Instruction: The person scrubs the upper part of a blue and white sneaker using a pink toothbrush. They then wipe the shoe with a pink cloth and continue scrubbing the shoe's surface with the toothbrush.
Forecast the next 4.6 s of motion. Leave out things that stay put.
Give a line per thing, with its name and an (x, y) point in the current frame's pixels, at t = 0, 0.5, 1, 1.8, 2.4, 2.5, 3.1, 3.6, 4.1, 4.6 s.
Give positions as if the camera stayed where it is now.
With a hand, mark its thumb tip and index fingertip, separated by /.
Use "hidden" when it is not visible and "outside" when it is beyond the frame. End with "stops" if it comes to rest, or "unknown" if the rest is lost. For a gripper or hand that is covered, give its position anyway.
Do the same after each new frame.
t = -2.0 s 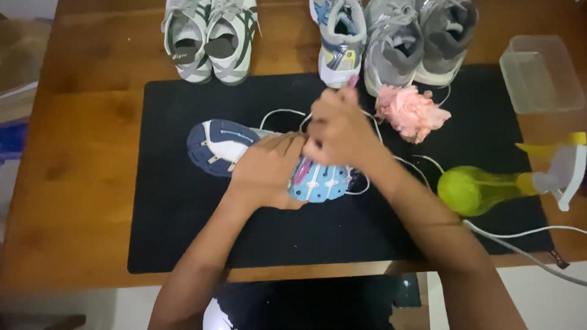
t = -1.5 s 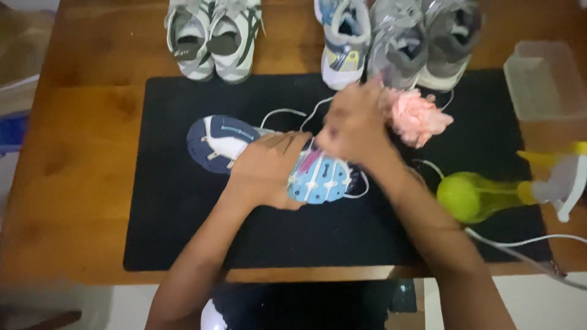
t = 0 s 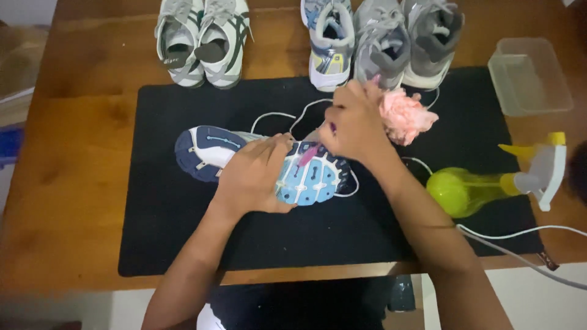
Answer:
pink toothbrush: (336, 125) (332, 133) (332, 128) (320, 147) (313, 155) (328, 130) (327, 135) (323, 139) (323, 139) (327, 136)
left hand: (297, 202)/(292, 145) (277, 198)/(281, 143) (277, 198)/(276, 148) stops
right hand: (325, 121)/(337, 124) (312, 145)/(330, 133) (317, 129)/(333, 129) (305, 153)/(317, 149) (297, 161)/(309, 159) (315, 132)/(325, 135) (315, 136)/(326, 136) (312, 138)/(322, 141) (309, 145)/(318, 145) (316, 138)/(325, 141)

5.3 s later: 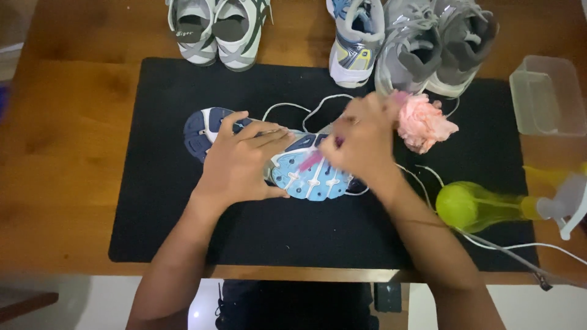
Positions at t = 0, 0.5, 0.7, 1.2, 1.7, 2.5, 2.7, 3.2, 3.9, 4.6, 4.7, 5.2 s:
pink toothbrush: (348, 134) (346, 135) (345, 136) (357, 129) (345, 141) (341, 144) (360, 131) (352, 135) (343, 143) (360, 132) (369, 124) (344, 145)
right hand: (333, 132)/(344, 138) (331, 132)/(342, 133) (327, 126)/(330, 127) (344, 104)/(336, 98) (331, 121)/(325, 123) (333, 121)/(326, 126) (353, 108)/(345, 113) (341, 114)/(336, 121) (340, 119)/(331, 131) (353, 108)/(345, 124) (365, 98)/(353, 109) (337, 120)/(329, 132)

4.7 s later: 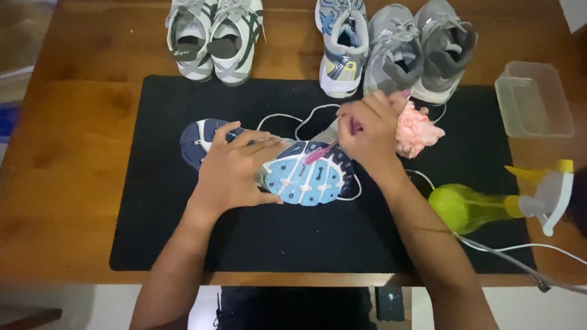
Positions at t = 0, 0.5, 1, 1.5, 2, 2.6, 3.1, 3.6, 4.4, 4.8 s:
pink toothbrush: (354, 129) (332, 150) (345, 129) (331, 142) (344, 135) (344, 134) (321, 154) (343, 135) (335, 139) (328, 146)
right hand: (349, 105)/(338, 116) (324, 127)/(317, 139) (339, 111)/(332, 118) (321, 126)/(318, 131) (338, 115)/(329, 123) (337, 112)/(331, 122) (311, 135)/(303, 145) (337, 111)/(326, 112) (328, 122)/(319, 119) (318, 127)/(309, 131)

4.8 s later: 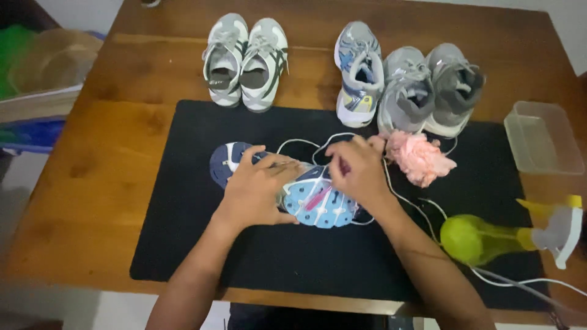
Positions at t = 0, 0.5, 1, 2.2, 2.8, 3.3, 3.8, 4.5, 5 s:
pink toothbrush: (345, 171) (358, 162) (353, 165) (355, 164) (350, 170) (346, 177) (358, 162) (352, 168) (348, 170)
right hand: (336, 153)/(328, 156) (353, 144)/(344, 146) (349, 149)/(342, 153) (350, 146)/(342, 149) (343, 156)/(338, 159) (340, 159)/(334, 165) (353, 140)/(346, 148) (343, 152)/(338, 155) (341, 154)/(335, 159)

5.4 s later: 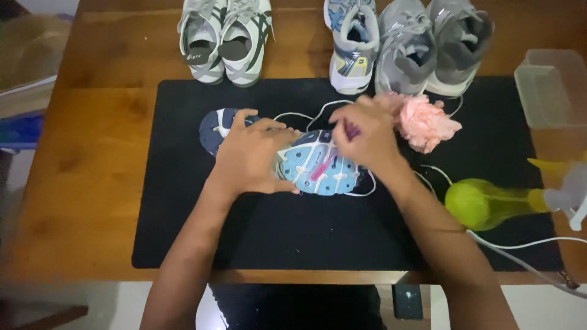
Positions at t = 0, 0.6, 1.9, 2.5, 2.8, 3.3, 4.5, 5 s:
pink toothbrush: (349, 138) (354, 124) (353, 130) (355, 128) (344, 140) (355, 126) (344, 130) (344, 130)
blue and white sneaker: (280, 153) (285, 144) (282, 141) (283, 143) stops
left hand: (298, 189)/(297, 140) (307, 133)/(298, 131) (310, 135)/(297, 125) (308, 139)/(297, 130) stops
right hand: (339, 118)/(332, 123) (345, 107)/(339, 110) (339, 119)/(332, 117) (340, 117)/(334, 123) (334, 125)/(327, 131) (346, 111)/(339, 118) (333, 114)/(327, 125) (335, 115)/(329, 122)

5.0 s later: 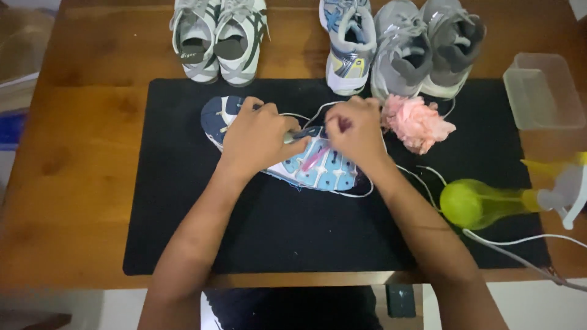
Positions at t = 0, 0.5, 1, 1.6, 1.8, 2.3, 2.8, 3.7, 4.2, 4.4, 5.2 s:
pink toothbrush: (342, 131) (327, 147) (335, 140) (335, 148) (346, 133) (333, 140) (331, 147) (333, 149) (342, 133) (332, 146) (339, 138)
right hand: (333, 117)/(327, 123) (319, 130)/(317, 140) (326, 125)/(323, 134) (323, 131)/(321, 140) (334, 118)/(330, 127) (325, 124)/(322, 131) (321, 129)/(320, 140) (325, 131)/(322, 143) (335, 115)/(331, 127) (322, 127)/(321, 138) (328, 123)/(327, 133)

